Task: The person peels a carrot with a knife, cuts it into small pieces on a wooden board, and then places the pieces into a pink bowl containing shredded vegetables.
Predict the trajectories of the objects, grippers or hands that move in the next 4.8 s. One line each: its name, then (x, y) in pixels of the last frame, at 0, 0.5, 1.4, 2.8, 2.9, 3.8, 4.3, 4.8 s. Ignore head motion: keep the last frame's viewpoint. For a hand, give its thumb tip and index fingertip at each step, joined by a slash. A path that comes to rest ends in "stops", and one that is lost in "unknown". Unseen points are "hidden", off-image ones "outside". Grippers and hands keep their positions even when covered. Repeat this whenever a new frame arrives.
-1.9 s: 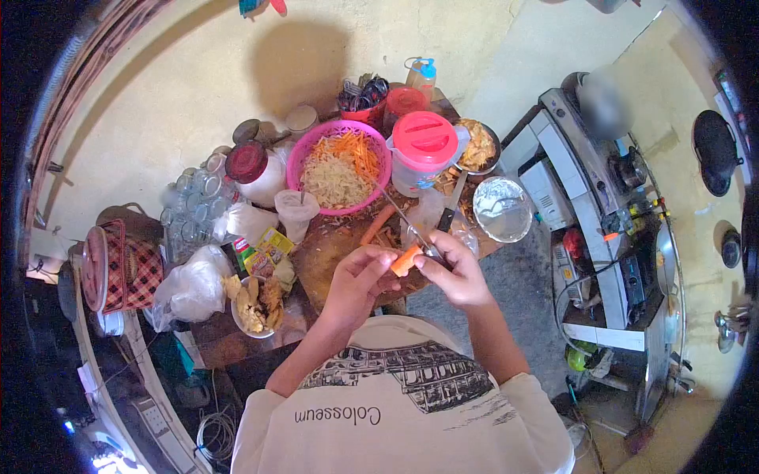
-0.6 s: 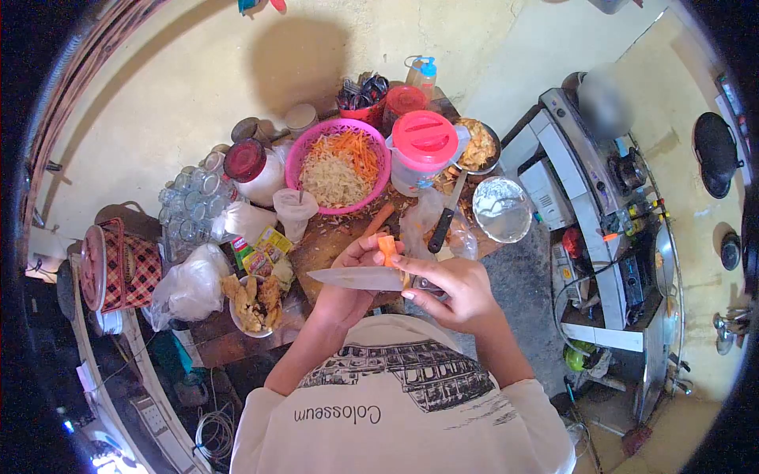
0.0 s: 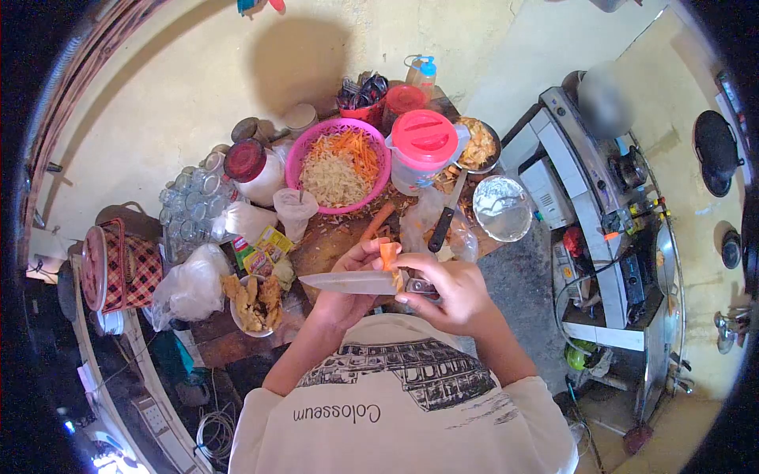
short carrot piece: (389, 257) (388, 265) (390, 278) (387, 280) (386, 277) (378, 261) (355, 251) (355, 243)
pointed steel kitchen knife: (365, 283) (363, 288) (369, 278) (371, 269) (372, 264) (411, 235) (389, 226) (343, 268)
left hand: (374, 263)/(384, 242) (369, 268)/(380, 250) (375, 281)/(391, 266) (373, 274)/(385, 259) (373, 270)/(385, 256) (365, 261)/(374, 249) (343, 254)/(353, 236) (343, 245)/(357, 227)
right hand: (401, 297)/(404, 269) (399, 303)/(401, 247) (398, 296)/(395, 255) (398, 285)/(394, 257) (397, 282)/(395, 254) (417, 237)/(423, 223) (404, 246)/(412, 225) (373, 288)/(364, 254)

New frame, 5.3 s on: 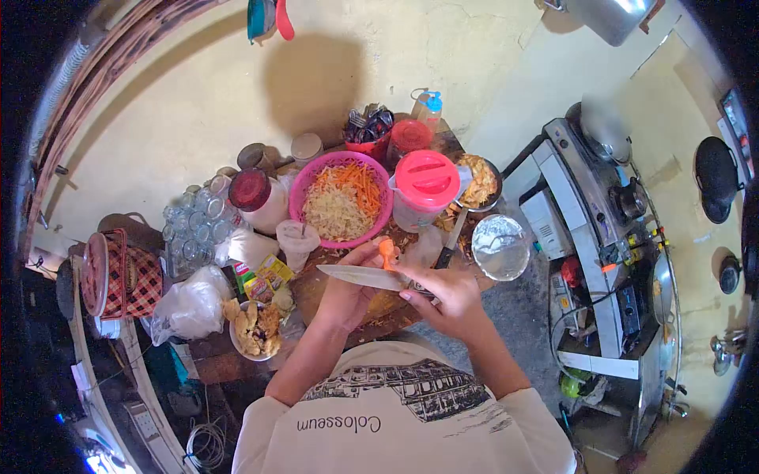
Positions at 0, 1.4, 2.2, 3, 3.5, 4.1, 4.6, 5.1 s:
short carrot piece: (387, 252) (405, 272) (376, 287) (370, 289) (368, 282) (373, 270) stops
pointed steel kitchen knife: (377, 278) (396, 290) (386, 260) (354, 299) (394, 262) (365, 290) (361, 294) (358, 296)
left hand: (374, 258)/(383, 242) (395, 276)/(405, 257) (365, 286)/(379, 272) (359, 296)/(374, 275) (358, 283)/(366, 265) (363, 273)/(379, 255) (361, 275)/(379, 256) (363, 279)/(378, 264)
right hand: (406, 296)/(402, 265) (422, 300)/(423, 262) (407, 279)/(415, 259) (382, 318)/(380, 294) (408, 281)/(410, 267) (394, 306)/(391, 272) (393, 308)/(387, 271) (389, 311)/(384, 280)

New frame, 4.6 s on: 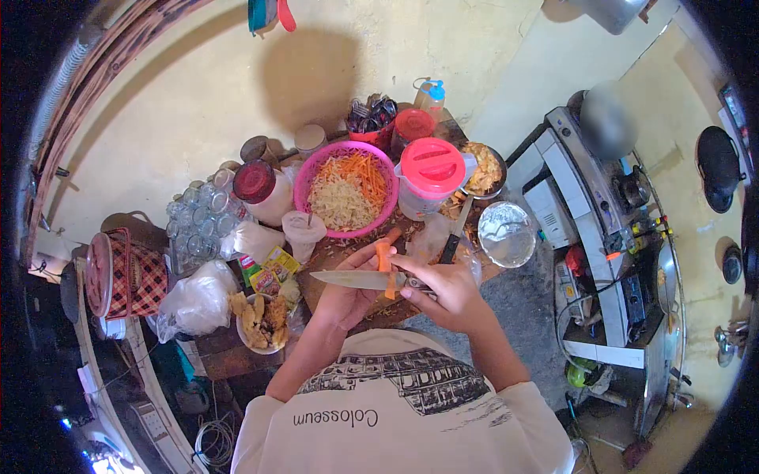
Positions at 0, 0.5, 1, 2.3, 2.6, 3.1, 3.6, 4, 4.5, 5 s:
short carrot piece: (383, 257) (383, 261) (384, 270) (390, 284) (387, 283) (389, 289) (389, 268) (387, 265) (390, 269) (393, 283)
pointed steel kitchen knife: (371, 280) (369, 282) (368, 282) (369, 297) (367, 289) (371, 282) (390, 242) (377, 287) stops
left hand: (371, 260)/(388, 242) (373, 265)/(387, 250) (371, 278)/(386, 264) (369, 283)/(389, 274) (372, 286)/(387, 274) (375, 286)/(386, 274) (379, 268)/(384, 256) (378, 263)/(389, 244) (378, 268)/(391, 248) (385, 284)/(391, 259)
right hand: (404, 293)/(397, 256) (400, 296)/(394, 265) (399, 297)/(394, 261) (399, 309)/(400, 270) (399, 298)/(399, 268) (399, 295)/(397, 268) (406, 261)/(407, 243) (402, 296)/(398, 258) (402, 300)/(400, 261) (404, 296)/(406, 266)

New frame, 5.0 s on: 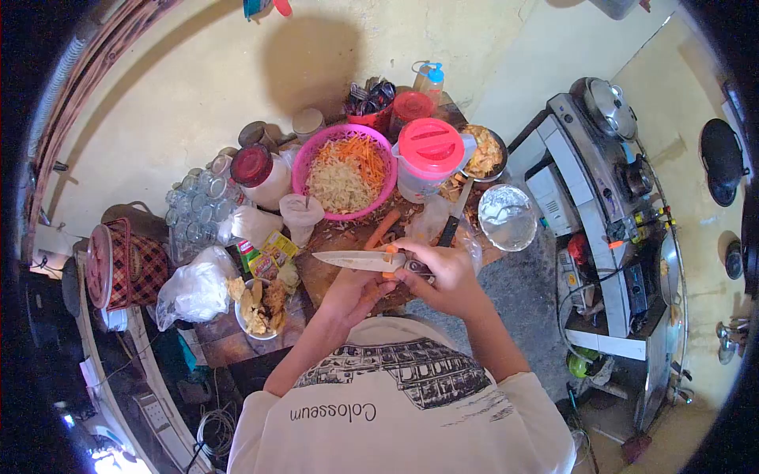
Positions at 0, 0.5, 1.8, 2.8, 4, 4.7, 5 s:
short carrot piece: (389, 263) (390, 259) (391, 247) (390, 259) (380, 247) (384, 254) (385, 253)
pointed steel kitchen knife: (372, 261) (385, 235) (405, 219) (374, 244) (367, 271) stops
left hand: (380, 263)/(387, 238) (379, 258)/(391, 245) (381, 255)/(387, 236) (378, 258)/(384, 233) (368, 245)/(381, 229) (368, 254)/(381, 239) (371, 256)/(385, 238)
right hand: (400, 275)/(401, 244) (409, 259)/(410, 231) (404, 235)/(406, 215) (399, 264)/(398, 232) (398, 285)/(393, 244) (401, 290)/(396, 262) (400, 290)/(395, 260)

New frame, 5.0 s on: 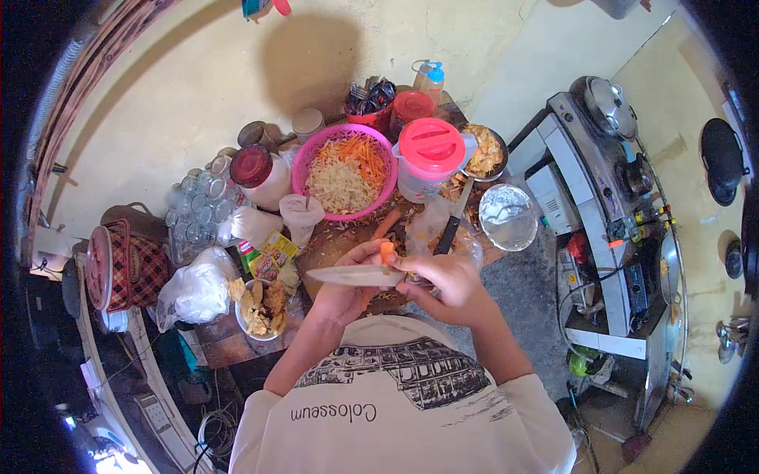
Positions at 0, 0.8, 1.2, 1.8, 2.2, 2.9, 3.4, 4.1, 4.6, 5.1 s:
short carrot piece: (387, 255) (393, 278) (386, 262) (389, 258) (388, 261) (379, 227) (332, 258) (319, 275) (322, 279) (321, 281)
pointed steel kitchen knife: (370, 276) (371, 261) (377, 262) (366, 264) (402, 217) (417, 243) (411, 241) (395, 250) (348, 278) (346, 290)
left hand: (372, 257)/(386, 239) (380, 272)/(391, 247) (373, 261)/(387, 240) (378, 262)/(386, 233) (375, 260)/(386, 244) (373, 232)/(369, 217) (329, 261)/(324, 251) (320, 279)/(314, 272) (322, 279)/(319, 276) (320, 280)/(319, 276)
right hand: (401, 291)/(397, 262) (405, 281)/(404, 249) (406, 276)/(405, 237) (397, 282)/(401, 245) (419, 243)/(423, 225) (423, 258)/(428, 247) (420, 256)/(424, 238) (400, 261)/(406, 255) (359, 292)/(368, 295) (357, 302)/(367, 306)

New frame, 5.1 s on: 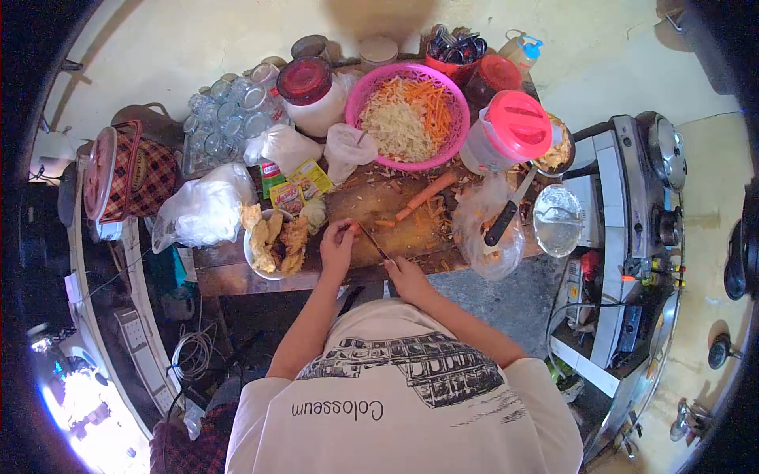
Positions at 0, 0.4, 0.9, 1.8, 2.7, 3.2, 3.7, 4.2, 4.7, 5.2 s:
pointed steel kitchen knife: (376, 245) (402, 249) (383, 250) (375, 249) (367, 239) (367, 238) (368, 239) (372, 245) stops
right hand: (387, 262)/(393, 268) (405, 263)/(410, 265) (387, 263)/(396, 267) (383, 264)/(393, 268) (374, 255)/(384, 258) (372, 251)/(381, 255) (373, 251)/(384, 252) (379, 259)/(390, 263) (381, 258)/(391, 261) (385, 258)/(394, 263)

